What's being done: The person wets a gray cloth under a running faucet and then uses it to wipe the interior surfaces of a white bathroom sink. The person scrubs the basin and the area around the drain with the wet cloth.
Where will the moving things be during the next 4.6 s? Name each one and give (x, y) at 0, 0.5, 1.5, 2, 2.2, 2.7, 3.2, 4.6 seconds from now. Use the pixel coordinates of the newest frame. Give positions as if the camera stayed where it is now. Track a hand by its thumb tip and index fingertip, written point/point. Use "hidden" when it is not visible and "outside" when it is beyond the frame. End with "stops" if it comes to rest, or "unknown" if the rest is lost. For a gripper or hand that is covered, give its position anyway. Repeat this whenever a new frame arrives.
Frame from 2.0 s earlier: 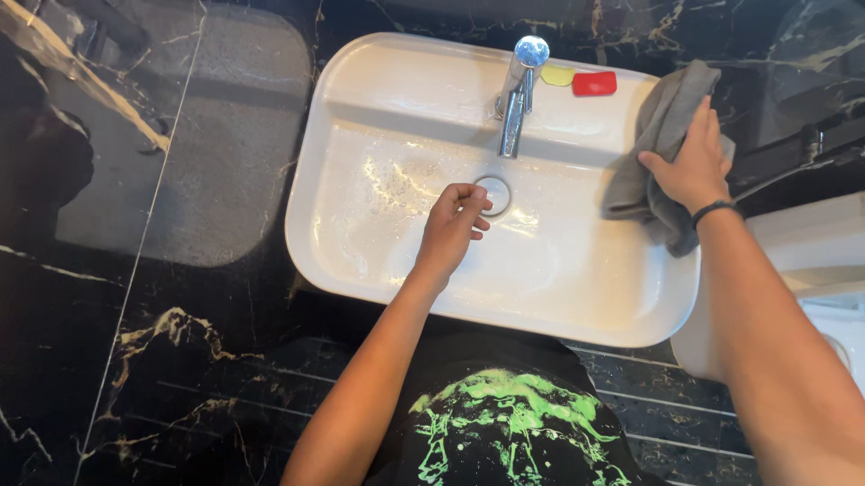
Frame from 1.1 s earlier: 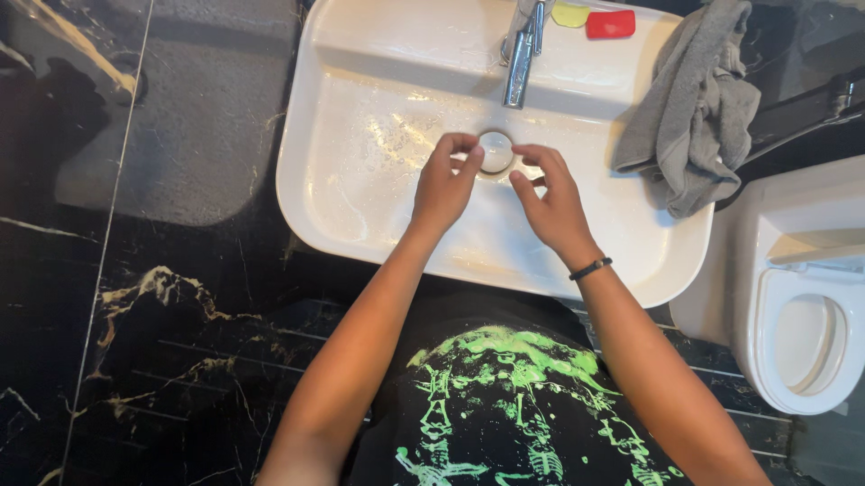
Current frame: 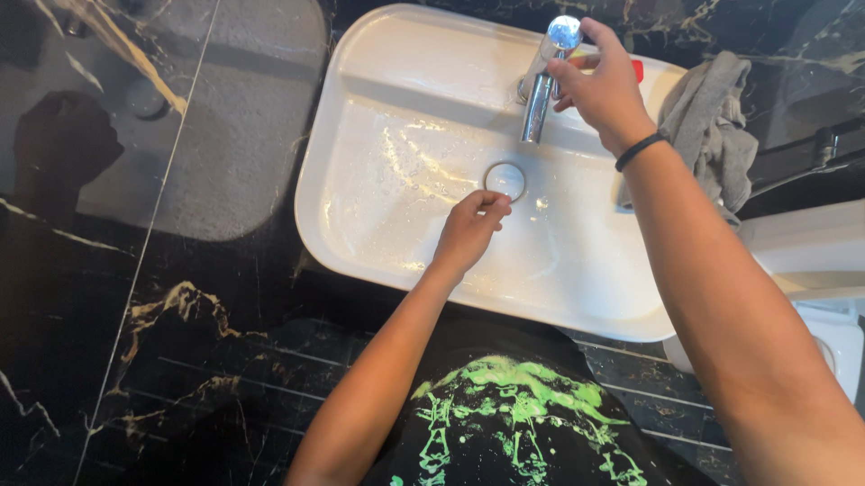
gray cloth: (705, 132) (705, 132) (705, 132) (712, 128) (697, 140) (507, 219) (435, 199) (481, 195)
left hand: (505, 202)/(506, 203) (510, 172)/(516, 175) (522, 162)/(526, 159) (517, 160)/(520, 153) (519, 157)/(524, 156) (500, 170)/(516, 190) (455, 155)/(467, 172) (483, 148)/(480, 170)
right hand: (552, 61)/(575, 28) (563, 59)/(579, 53) (534, 150)/(524, 153) (646, 137)/(713, 83) (674, 143)/(751, 83) (521, 189)/(513, 188) (509, 170)/(496, 164) (517, 160)/(507, 153)

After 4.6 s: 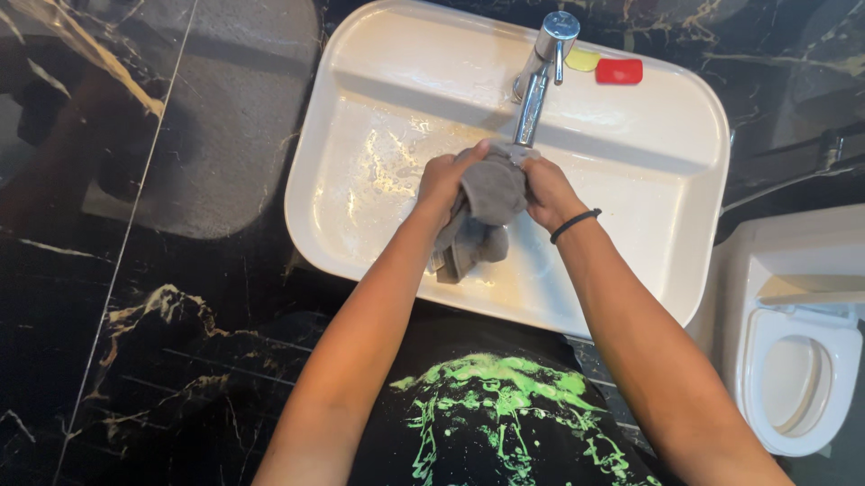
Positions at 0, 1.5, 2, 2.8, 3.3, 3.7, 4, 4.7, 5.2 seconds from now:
gray cloth: (484, 205) (515, 207) (552, 194) (480, 173) (490, 168) (479, 166) (510, 178) (487, 159) (484, 165)
left hand: (482, 148)/(477, 169) (506, 165)/(507, 152) (525, 155)/(535, 153) (421, 144)/(458, 152) (460, 146)/(464, 145) (430, 144)/(461, 154) (477, 153)/(472, 150) (463, 138)/(472, 139) (480, 132)/(482, 136)
right hand: (516, 159)/(505, 151) (543, 157)/(546, 135) (576, 193)/(591, 157) (513, 154)/(509, 148) (527, 139)/(525, 136) (510, 157)/(507, 138) (558, 144)/(525, 145) (502, 162)/(506, 150) (522, 149)/(525, 149)

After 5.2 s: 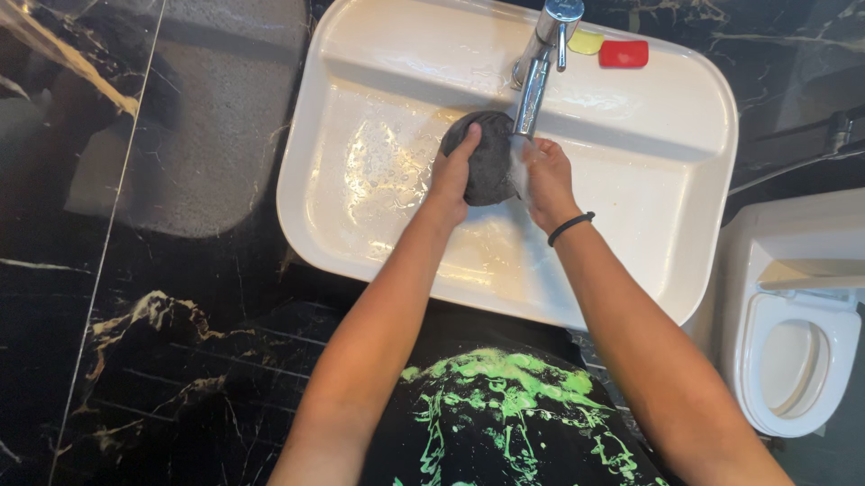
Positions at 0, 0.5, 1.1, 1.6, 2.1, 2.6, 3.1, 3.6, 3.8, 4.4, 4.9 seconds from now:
gray cloth: (482, 158) (526, 169) (516, 176) (490, 172) (461, 184) (520, 206) (521, 207) (556, 213) (588, 209) (682, 228) (659, 210)
chrome faucet lever handle: (562, 26) (562, 26) (562, 26) (544, 32) (557, 36) stops
left hand: (478, 124)/(481, 128) (483, 146)/(495, 150) (498, 154)/(489, 151) (472, 159)/(459, 156) (431, 172)/(429, 164) (495, 171)/(497, 172) (522, 174)/(521, 168) (548, 174)/(541, 177) (585, 173)/(564, 172) (577, 213)/(565, 197) (552, 228)/(545, 217)
right hand: (522, 142)/(524, 141) (562, 155)/(563, 140) (557, 155)/(555, 153) (548, 73)/(540, 2) (517, 164)/(548, 132) (547, 180)/(531, 175) (547, 164)/(527, 172) (562, 205)/(559, 173) (590, 207)/(591, 179) (674, 232)/(697, 201) (652, 213)/(670, 181)

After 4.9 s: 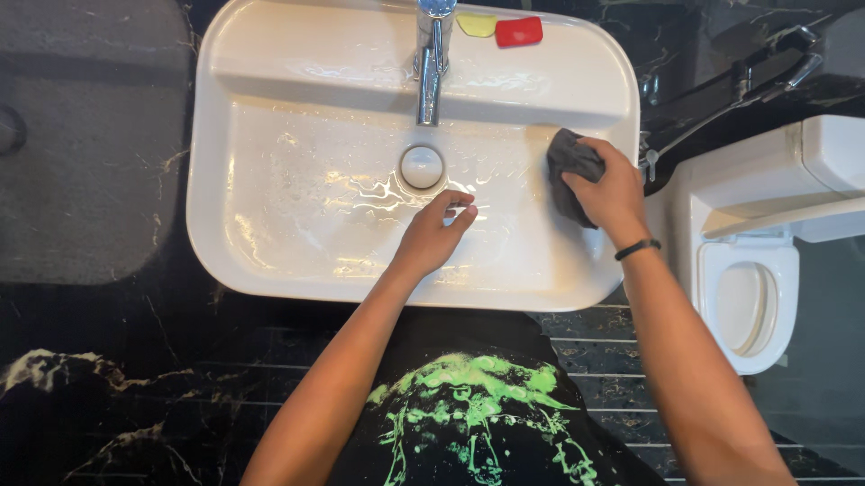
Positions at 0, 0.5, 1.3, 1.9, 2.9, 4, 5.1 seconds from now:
gray cloth: (574, 175) (519, 188) (455, 201) (411, 211) (459, 225) (457, 211) (423, 198)
left hand: (475, 211)/(470, 201) (452, 210)/(449, 202) (450, 193)/(451, 183) (395, 197)/(397, 197) (405, 209)/(436, 216) (385, 206)/(439, 199) (304, 194)/(355, 171)
right hand: (568, 179)/(579, 146) (511, 189)/(520, 159) (467, 210)/(472, 178) (457, 177)/(455, 179) (526, 167)/(537, 150) (510, 164)/(494, 148) (507, 142)/(484, 134)

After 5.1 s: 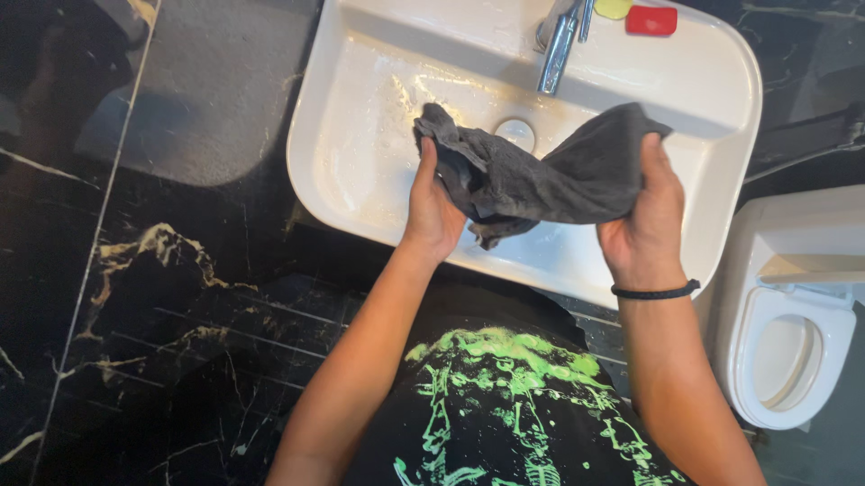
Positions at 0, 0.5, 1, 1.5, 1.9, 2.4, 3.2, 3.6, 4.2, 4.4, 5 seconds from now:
gray cloth: (541, 175) (465, 183) (419, 179) (397, 173) (390, 173) (362, 161) (372, 157) (370, 154) (356, 159) (356, 146) (366, 159)
left hand: (423, 141)/(467, 131) (459, 171)/(435, 152) (353, 181)/(335, 161) (327, 192)/(274, 163) (320, 195)/(275, 159) (321, 185)/(279, 157) (304, 166)/(274, 146) (300, 165)/(270, 143) (295, 166)/(273, 144) (292, 167)/(271, 144) (288, 166)/(274, 143)
right hand: (657, 138)/(629, 125) (486, 157)/(492, 149) (399, 179)/(398, 168) (366, 199)/(335, 185) (372, 208)/(336, 178) (368, 184)/(334, 158) (352, 179)/(334, 151) (349, 171)/(334, 143) (338, 178)/(320, 164) (330, 132)/(317, 111) (339, 159)/(331, 142)

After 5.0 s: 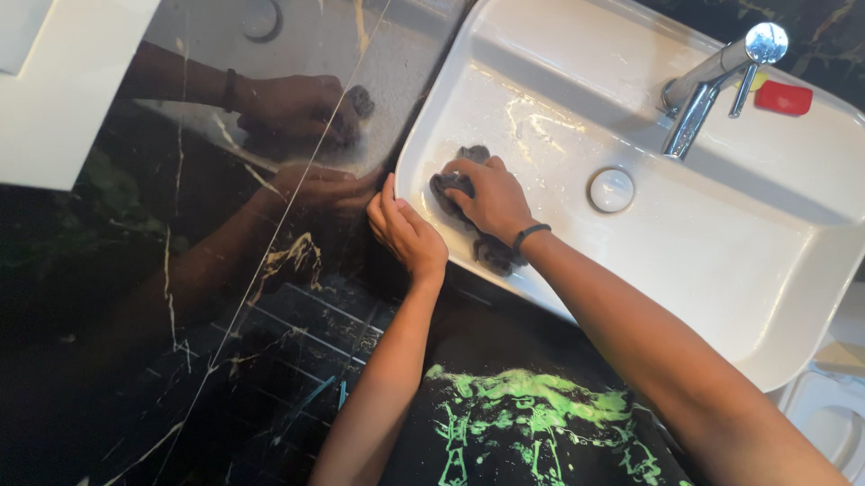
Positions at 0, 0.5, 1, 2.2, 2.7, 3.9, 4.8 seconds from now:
gray cloth: (474, 205) (508, 239) (529, 248) (565, 260) (569, 251) (493, 202) (496, 161)
left hand: (401, 201)/(391, 177) (402, 201)/(393, 178) (402, 200)/(393, 179) (488, 208)/(488, 192) (489, 206)/(494, 195) (447, 199)/(453, 176) (449, 198)/(455, 171)
right hand: (448, 201)/(443, 183) (479, 237)/(469, 231) (501, 258)/(493, 251) (530, 273)/(524, 267) (529, 246)/(525, 239) (467, 215)/(454, 186) (474, 135)/(472, 109)

